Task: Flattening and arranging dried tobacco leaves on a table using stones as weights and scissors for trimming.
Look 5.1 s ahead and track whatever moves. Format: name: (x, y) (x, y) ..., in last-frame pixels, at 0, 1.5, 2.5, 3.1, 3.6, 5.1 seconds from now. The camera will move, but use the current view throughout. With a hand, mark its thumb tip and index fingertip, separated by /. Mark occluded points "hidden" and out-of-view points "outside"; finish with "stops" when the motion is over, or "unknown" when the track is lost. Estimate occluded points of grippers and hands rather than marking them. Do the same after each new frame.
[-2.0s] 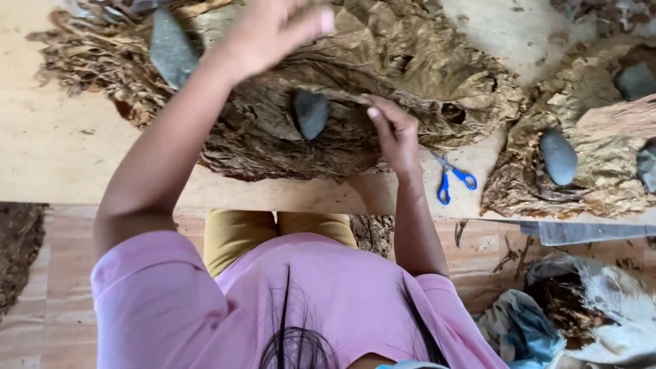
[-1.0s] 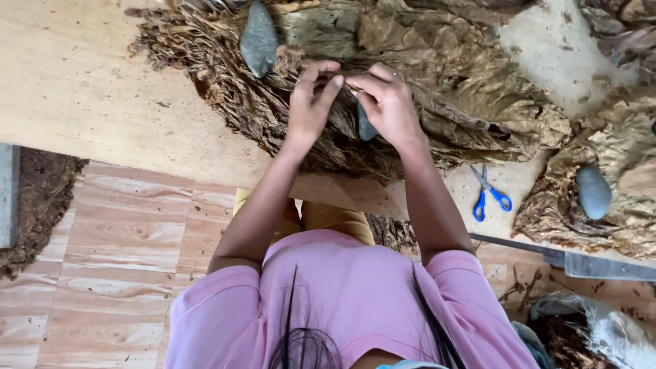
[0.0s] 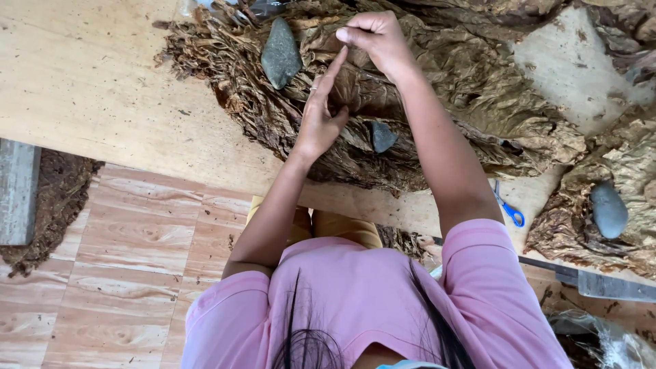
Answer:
large angular grey-green stone: (280, 53) outside (265, 32) (264, 32) (272, 45) (272, 45)
large dried brown tobacco leaf: (395, 92) (365, 70) (386, 71) (404, 66) (398, 101) (398, 83)
left hand: (346, 111)/(342, 51) (307, 82)/outside (268, 87)/(237, 16) (280, 82)/(247, 11) (335, 117)/(368, 99) (373, 115)/(379, 109)
right hand: (337, 34)/(340, 40) outside (255, 64)/(265, 11) (253, 62)/(262, 17) (414, 65)/(424, 48) unknown

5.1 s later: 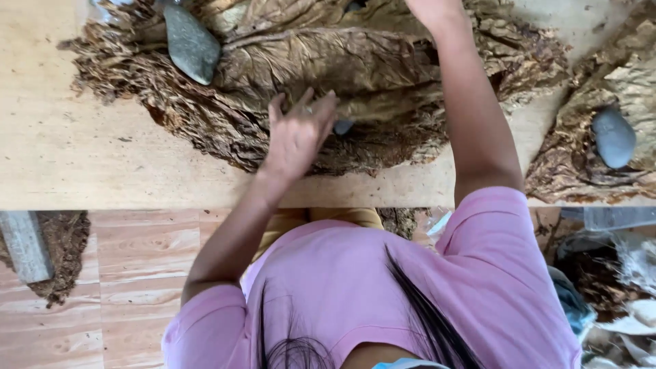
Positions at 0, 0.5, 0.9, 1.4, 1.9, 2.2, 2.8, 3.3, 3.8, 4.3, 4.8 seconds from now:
dark grey teardrop stone: (342, 126) (342, 126) (342, 126) (342, 126) (342, 126) (342, 126) (347, 149) (348, 124) stops
large dried brown tobacco leaf: (343, 67) (353, 80) (357, 97) (360, 96) (376, 87) (372, 89) (349, 95) (341, 88) (346, 91) (343, 83) (327, 93)
left hand: (324, 110)/(329, 101) (330, 95)/(327, 99) (318, 108)/(318, 109) (311, 93)/(315, 102) (367, 81)/(368, 83) (366, 57)/(359, 53) (352, 126)/(351, 122) (343, 179)/(341, 177) (274, 161)/(283, 156) (243, 142)/(251, 134) (236, 123)/(239, 120)

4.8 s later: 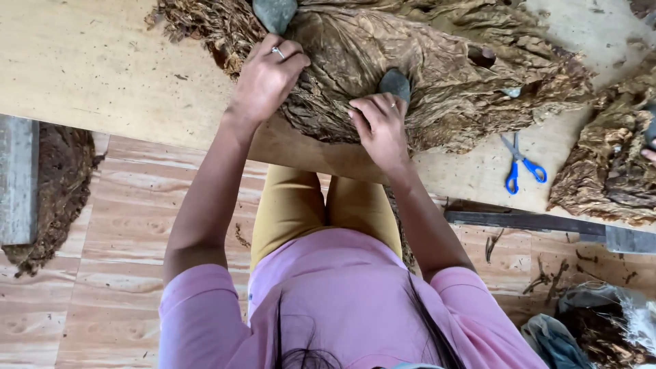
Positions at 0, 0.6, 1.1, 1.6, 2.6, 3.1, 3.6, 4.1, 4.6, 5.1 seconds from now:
large dried brown tobacco leaf: (395, 46) (396, 46) (399, 42) (407, 42) (424, 50) (420, 48) (418, 55) (415, 52) (411, 41) (418, 37)
left hand: (302, 65)/(307, 60) (305, 73)/(311, 59) (311, 105)/(317, 102) (395, 76)/(397, 54) (390, 129)/(384, 49) (390, 126)/(393, 56) (398, 138)/(414, 123) (395, 143)/(412, 127) (404, 142)/(425, 123) (398, 138)/(414, 123)
right hand: (350, 112)/(353, 105) (354, 109)/(355, 104) (345, 131)/(337, 128) (339, 132)/(335, 128) (496, 98)/(502, 91) (514, 79)/(516, 91) (492, 109)/(513, 113) (495, 110)/(570, 90) outside outside

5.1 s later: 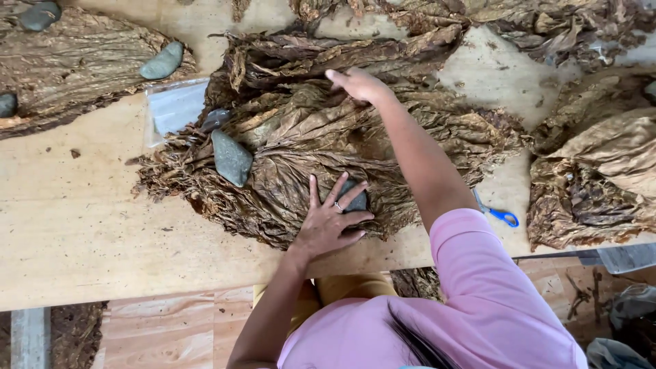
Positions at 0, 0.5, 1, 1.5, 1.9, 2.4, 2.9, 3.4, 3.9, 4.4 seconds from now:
small pale blue-grey stone: hidden hidden (345, 77) (392, 143) (339, 196) (342, 196) (341, 195) (340, 100) (347, 95) (367, 86)
large dried brown tobacco leaf: (354, 144) (346, 140) (344, 151) (344, 151) (344, 151) (358, 159) (359, 149) (344, 155) (338, 146) (334, 145)
left hand: (362, 233)/(372, 217) (363, 230)/(375, 214) (362, 234)/(372, 215) (357, 227)/(370, 211) (310, 121)/(318, 116) (355, 120)/(338, 120) (320, 64)/(315, 65) (320, 77)/(310, 67) (290, 83)/(279, 83) (275, 72)/(268, 76)
right hand: (325, 83)/(340, 88) (339, 105)/(333, 98) (343, 77)/(339, 61) (399, 139)/(387, 116) (329, 209)/(336, 181) (330, 210)/(340, 181) (332, 211)/(339, 181) (333, 114)/(339, 81) (336, 104)/(345, 82) (356, 85)/(362, 69)

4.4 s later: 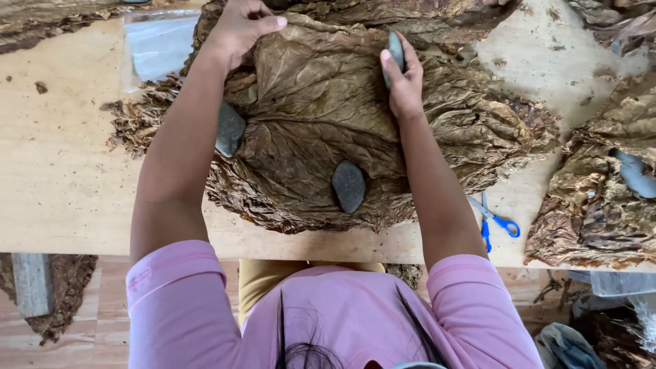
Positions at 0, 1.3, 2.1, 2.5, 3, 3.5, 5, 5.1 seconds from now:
small pale blue-grey stone: (394, 57) (377, 72) stops
large dried brown tobacco leaf: (343, 125) (352, 131) (371, 147) (357, 137) (372, 143) (388, 138) (373, 140) (373, 140)
left hand: (284, 22)/(274, 26) (350, 88)/(336, 47) (444, 142)/(451, 84) (455, 144)/(457, 101) (483, 155)/(479, 100) (490, 145)/(498, 108) (501, 167)/(511, 119) (482, 167)/(508, 125)
right hand: (381, 54)/(392, 31) (387, 56)/(396, 37) (484, 69)/(488, 77) (482, 83)/(498, 59) (520, 110)/(526, 112) (515, 108)/(518, 84) (512, 150)/(505, 125) (518, 152)/(520, 110)

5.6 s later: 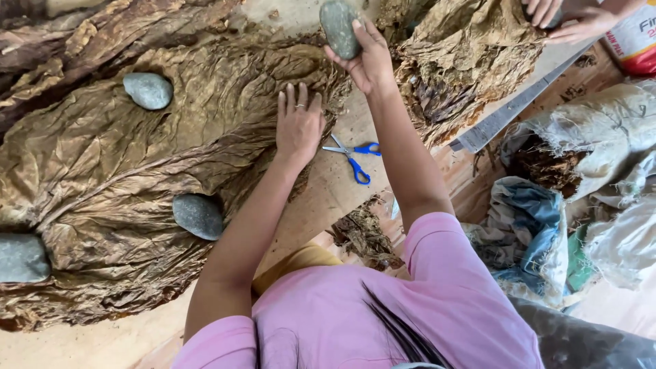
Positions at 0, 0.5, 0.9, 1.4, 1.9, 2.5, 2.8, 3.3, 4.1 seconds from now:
oval speckled grey-green stone: (340, 29) (301, 82) (320, 88) (309, 77) (294, 81) (291, 81) (310, 67) (315, 51) (298, 62)
left hand: (324, 113)/(319, 96) (276, 52)/(289, 52) (293, 73)/(295, 61) (307, 53)/(302, 43) (311, 47)/(307, 41) (313, 53)/(312, 50) (305, 32)/(308, 21) (310, 130)/(306, 100) (289, 175)/(277, 142)
right hand: (355, 24)/(351, 13) (305, 88)/(317, 65) (315, 97)/(333, 74) (308, 87)/(317, 57) (291, 103)/(290, 70) (293, 105)/(287, 73) (303, 87)/(308, 53) (310, 67)/(315, 34) (297, 72)/(307, 44)

